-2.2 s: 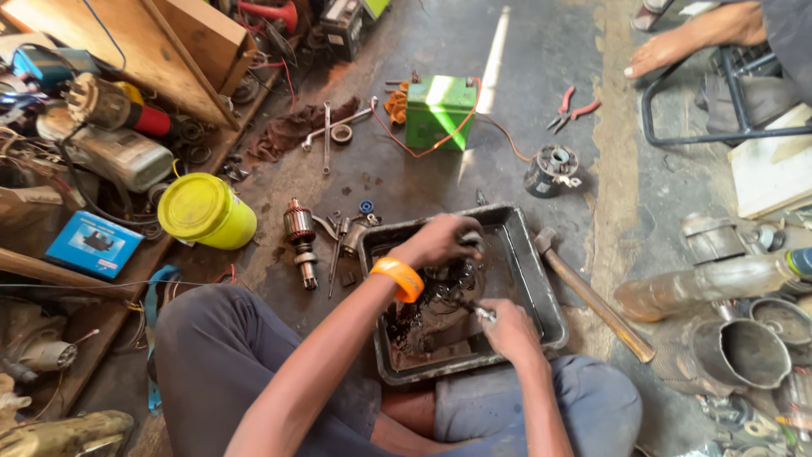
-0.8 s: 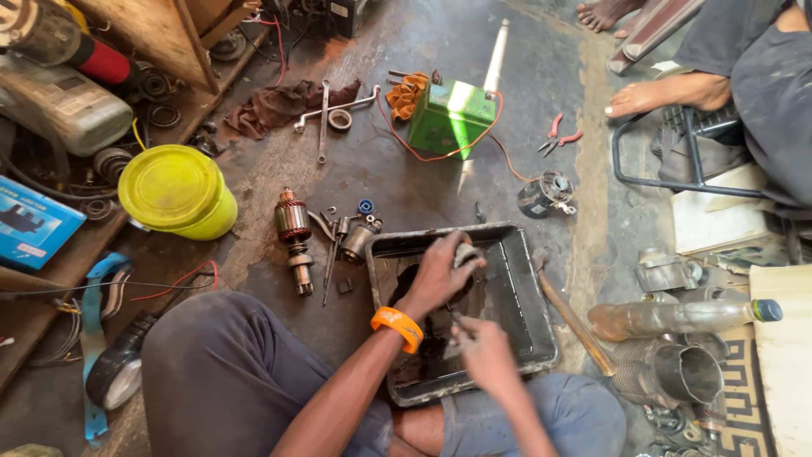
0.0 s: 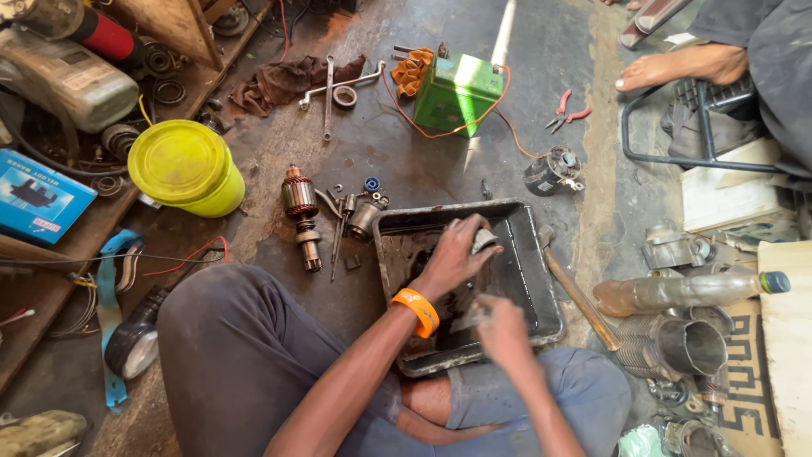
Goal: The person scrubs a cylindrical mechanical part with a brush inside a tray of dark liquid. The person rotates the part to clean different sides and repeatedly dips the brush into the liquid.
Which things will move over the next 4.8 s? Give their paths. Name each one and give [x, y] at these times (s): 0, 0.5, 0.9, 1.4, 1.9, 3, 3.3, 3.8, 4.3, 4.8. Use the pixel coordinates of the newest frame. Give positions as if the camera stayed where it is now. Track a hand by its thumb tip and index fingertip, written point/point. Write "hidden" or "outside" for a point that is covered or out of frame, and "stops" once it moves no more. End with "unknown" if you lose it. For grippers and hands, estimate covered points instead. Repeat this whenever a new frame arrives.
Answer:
cylindrical metal motor housing: [478, 249] [472, 245] [470, 246] [476, 249] [469, 249] [453, 262] [455, 261] [459, 262] [457, 265] [470, 267]
small cleaning brush: [467, 320] [466, 324] [470, 326] [468, 321] [485, 283] [470, 310] [478, 285] [453, 296] [463, 321] [469, 312]
left hand: [500, 252]/[485, 231] [488, 240]/[471, 223] [492, 241]/[474, 224] [498, 250]/[481, 227] [487, 241]/[468, 224] [445, 276]/[449, 232] [428, 280]/[452, 233] [430, 271]/[460, 232] [426, 274]/[459, 233] [443, 272]/[475, 237]
right hand: [480, 307]/[480, 297] [483, 305]/[476, 296] [481, 306]/[483, 295] [484, 304]/[485, 294] [483, 288]/[488, 277] [482, 319]/[481, 312] [484, 299]/[480, 283] [462, 289]/[464, 277] [463, 306]/[468, 298] [474, 309]/[475, 301]

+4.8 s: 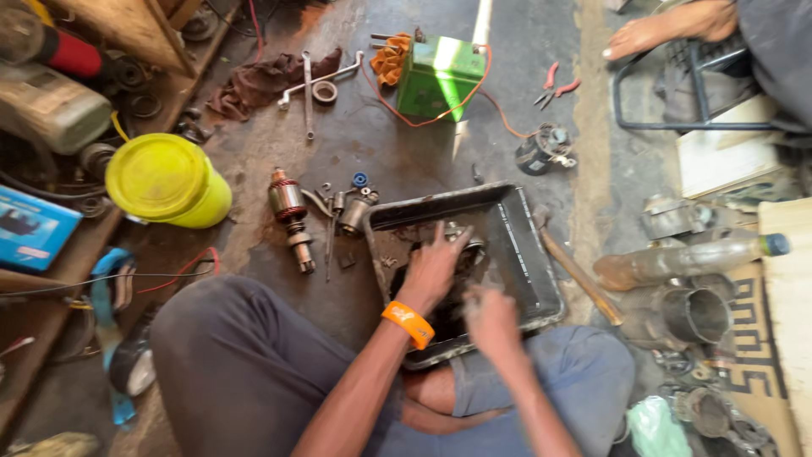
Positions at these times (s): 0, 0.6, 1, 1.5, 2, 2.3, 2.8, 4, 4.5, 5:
cylindrical metal motor housing: [467, 254] [471, 253] [472, 250] [468, 246] [464, 251] [461, 255] [468, 246] [469, 227] [469, 235] [464, 236]
small cleaning brush: [471, 298] [468, 292] [477, 285] [459, 280] [474, 302] [472, 287] [466, 287] [453, 287] [451, 291] [471, 269]
left hand: [440, 262]/[469, 223] [453, 263]/[482, 228] [445, 264]/[475, 225] [445, 264]/[470, 224] [437, 264]/[466, 222] [437, 257]/[464, 221] [458, 244]/[458, 241] [460, 252]/[461, 209] [459, 243]/[463, 219] [453, 236]/[458, 221]
right hand: [475, 295]/[476, 287] [470, 294]/[471, 286] [479, 298]/[478, 287] [469, 281]/[469, 269] [482, 295]/[477, 283] [475, 300]/[473, 287] [480, 300]/[481, 294] [457, 289]/[455, 279] [461, 292]/[453, 282] [476, 282]/[469, 274]

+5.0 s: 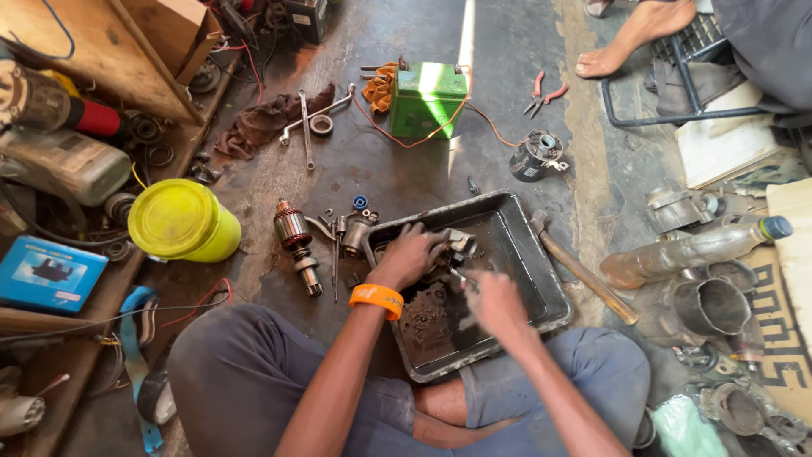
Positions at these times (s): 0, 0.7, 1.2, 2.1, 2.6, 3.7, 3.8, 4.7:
cylindrical metal motor housing: [453, 248] [450, 250] [449, 253] [448, 263] [450, 272] [463, 272] [464, 269] [483, 263]
small cleaning brush: [462, 279] [462, 290] [462, 274] [495, 287] [463, 265] [455, 294] [468, 317] [459, 295]
left hand: [441, 249]/[446, 234] [440, 247]/[446, 238] [440, 244]/[444, 236] [421, 278]/[434, 232] [425, 270]/[452, 241] [431, 266]/[456, 237] [430, 266]/[455, 238] [440, 269]/[464, 237]
right hand: [467, 293]/[461, 285] [462, 298]/[463, 297] [468, 286]/[463, 277] [499, 303]/[498, 290] [485, 285]/[459, 262] [464, 297]/[462, 288] [481, 294]/[474, 290] [463, 293]/[459, 282]

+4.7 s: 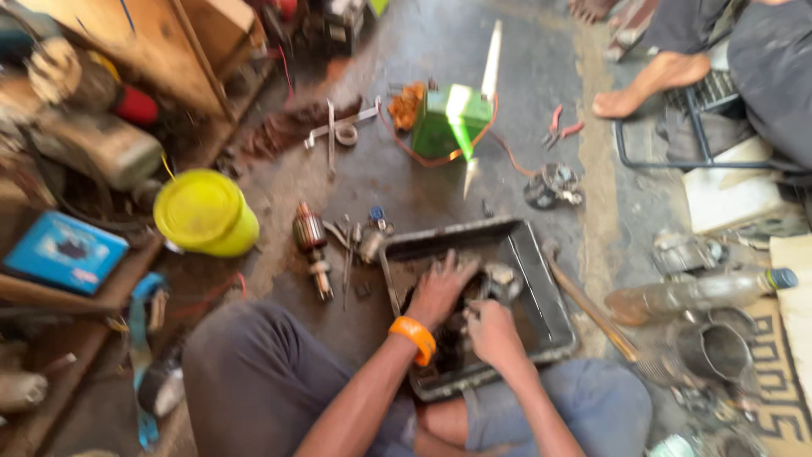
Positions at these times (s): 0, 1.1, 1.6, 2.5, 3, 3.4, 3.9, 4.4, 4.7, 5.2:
cylindrical metal motor housing: [495, 282] [495, 300] [439, 284] [441, 283] [449, 282] [452, 283] [459, 284] stops
small cleaning brush: [471, 312] [490, 341] [497, 309] [462, 316] [469, 340] [473, 325] [468, 334] [491, 311] [470, 320] [480, 309]
left hand: [452, 286]/[477, 256] [493, 294]/[496, 287] [426, 296]/[430, 254] [426, 286]/[447, 247] [429, 284]/[458, 258] [426, 289]/[440, 266] [425, 297]/[448, 262] [426, 290]/[453, 266] [431, 289]/[450, 271] [434, 289]/[453, 273]
right hand: [475, 310]/[471, 299] [489, 331]/[487, 327] [502, 324]/[506, 307] [473, 321]/[468, 306] [484, 318]/[482, 305] [473, 321]/[469, 313] [474, 325]/[474, 321] [490, 325]/[483, 311] [471, 319]/[469, 307] [478, 319]/[474, 309]

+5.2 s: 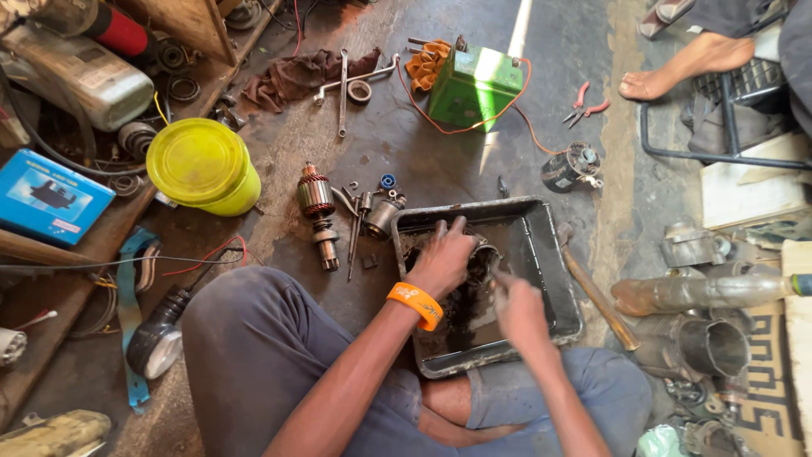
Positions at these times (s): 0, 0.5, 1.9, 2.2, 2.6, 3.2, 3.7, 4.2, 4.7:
small cleaning brush: [497, 284] [491, 279] [505, 282] [481, 289] [480, 295] [492, 301] [483, 307] [491, 267] [484, 283]
left hand: [454, 260]/[475, 245] [453, 259]/[473, 246] [452, 262]/[469, 247] [450, 258]/[476, 233] [453, 259]/[478, 239] [451, 253]/[478, 233] [461, 266]/[456, 229] [454, 261]/[471, 241] [454, 264]/[472, 241]
right hand: [495, 294]/[491, 284] [494, 287]/[490, 275] [513, 305]/[513, 286] [473, 279]/[471, 268] [486, 284]/[479, 277] [502, 308]/[493, 296] [495, 317]/[491, 308] [495, 269]/[488, 264] [483, 285]/[483, 278]

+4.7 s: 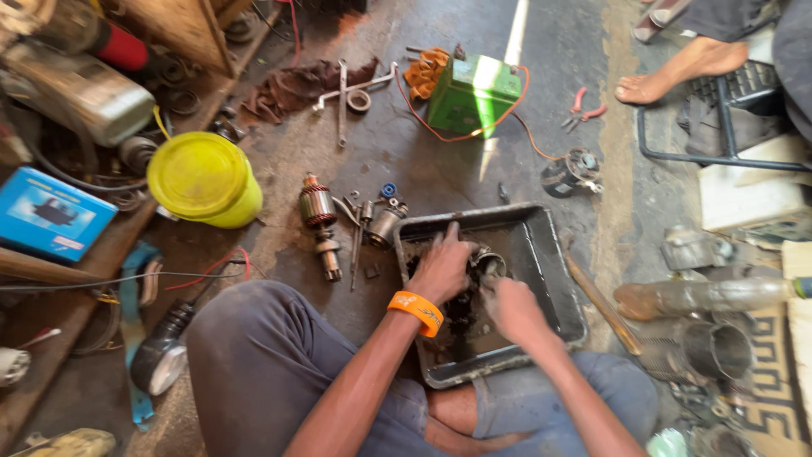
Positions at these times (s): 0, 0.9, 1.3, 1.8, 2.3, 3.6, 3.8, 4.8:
cylindrical metal motor housing: [483, 267] [479, 283] [469, 288] [468, 276] [472, 272] [461, 258] stops
small cleaning brush: [488, 289] [509, 317] [509, 304] [494, 306] [475, 338] [483, 306] [477, 314] [461, 326]
left hand: [458, 272]/[474, 248] [463, 304]/[452, 233] [484, 287]/[462, 257] [484, 268]/[452, 244] [480, 259]/[461, 240] [476, 249]/[448, 234] stops
right hand: [488, 291]/[487, 285] [522, 323]/[511, 310] [514, 311]/[515, 298] [499, 314]/[494, 303] [481, 348]/[472, 329] [502, 317]/[500, 305] [490, 325]/[489, 324] [468, 330]/[463, 338]

